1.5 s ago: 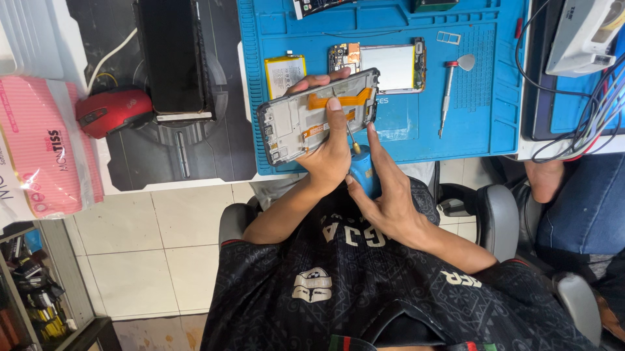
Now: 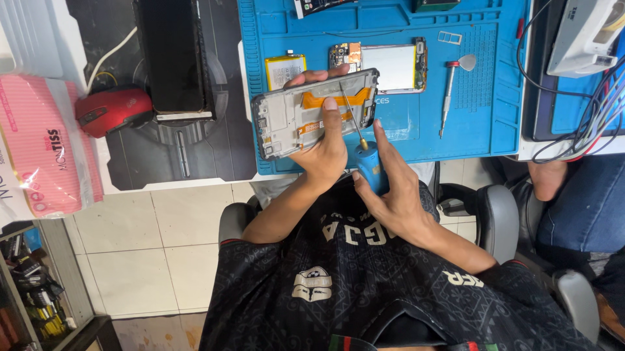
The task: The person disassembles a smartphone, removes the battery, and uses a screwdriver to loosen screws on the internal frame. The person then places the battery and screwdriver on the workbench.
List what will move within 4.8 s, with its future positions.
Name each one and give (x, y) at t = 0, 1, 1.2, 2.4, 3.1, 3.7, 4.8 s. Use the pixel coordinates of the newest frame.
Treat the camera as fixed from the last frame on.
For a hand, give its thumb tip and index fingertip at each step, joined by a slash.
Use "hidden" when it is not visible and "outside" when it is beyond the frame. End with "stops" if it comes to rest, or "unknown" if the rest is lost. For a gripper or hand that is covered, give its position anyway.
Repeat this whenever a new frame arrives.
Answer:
phone screen frame with orange flex cable: (315, 113) (322, 109) (321, 113) (313, 115) (316, 116) (310, 94) (313, 94)
blue electric rotary tool with metal shaft: (368, 164) (366, 165) (368, 164) (368, 164) (366, 167) (397, 159) (402, 159)
left hand: (335, 102)/(302, 76) (344, 103)/(312, 72) (342, 106)/(307, 78) (335, 108)/(295, 84) (339, 109)/(298, 84) (332, 106)/(320, 55) (329, 110)/(332, 59)
right hand: (357, 175)/(382, 122) (356, 178)/(378, 124) (357, 176)/(382, 122) (358, 176)/(381, 122) (358, 179)/(377, 124) (388, 164)/(395, 119) (392, 166)/(399, 118)

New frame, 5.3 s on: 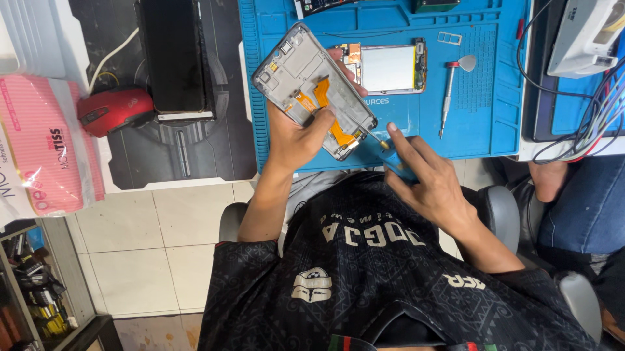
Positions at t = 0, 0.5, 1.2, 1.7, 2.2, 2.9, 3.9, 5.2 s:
phone screen frame with orange flex cable: (313, 93) (320, 94) (326, 97) (325, 95) (324, 112) (335, 130) (341, 130) (346, 136)
blue electric rotary tool with metal shaft: (396, 162) (400, 157) (400, 154) (405, 160) (417, 172) (451, 160) (380, 120) (403, 106)
left hand: (330, 109)/(334, 56) (336, 112)/(336, 59) (344, 114)/(344, 62) (347, 105)/(340, 61) (338, 123)/(331, 75) (355, 125)/(321, 92) (365, 147)/(329, 102) (354, 164)/(300, 111)
right hand: (390, 170)/(394, 123) (390, 166)/(398, 117) (389, 163)/(399, 112) (393, 168)/(406, 117) (405, 180)/(412, 133) (429, 173)/(446, 122) (374, 140)/(367, 103) (383, 128)/(384, 82)

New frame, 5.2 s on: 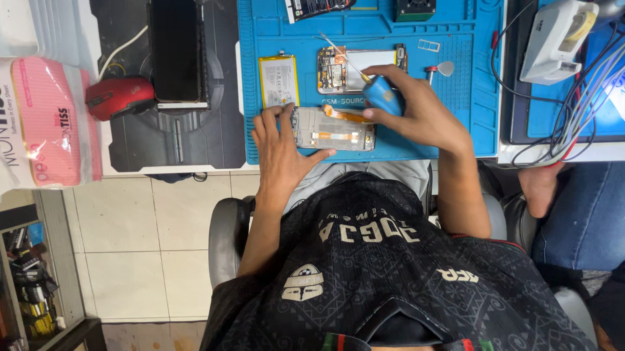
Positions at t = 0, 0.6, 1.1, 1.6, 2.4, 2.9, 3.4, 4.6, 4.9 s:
blue electric rotary tool with metal shaft: (381, 95) (415, 136) (448, 168) (466, 187) hidden hidden hidden hidden hidden
left hand: (339, 155)/(290, 103) (343, 126)/(344, 93) (368, 165)/(360, 148) (375, 174)/(359, 166) (275, 75)/(273, 69) (267, 77)/(267, 71) (274, 71)/(275, 61) (301, 11)/outside (312, 18)/outside
right hand: (363, 116)/(363, 72) (404, 161)/(389, 121) (443, 193)/(418, 153) (462, 213)/(442, 169) unknown

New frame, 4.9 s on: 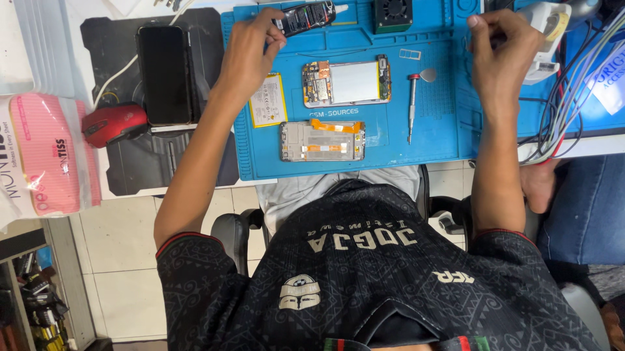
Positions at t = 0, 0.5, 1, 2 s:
left hand: (284, 39)/(285, 13) (285, 39)/(294, 29) (291, 49)/(296, 39) (286, 45)/(280, 39)
right hand: (476, 23)/(475, 25) (484, 12)/(489, 14) (498, 8)/(495, 14) (460, 35)/(463, 31)

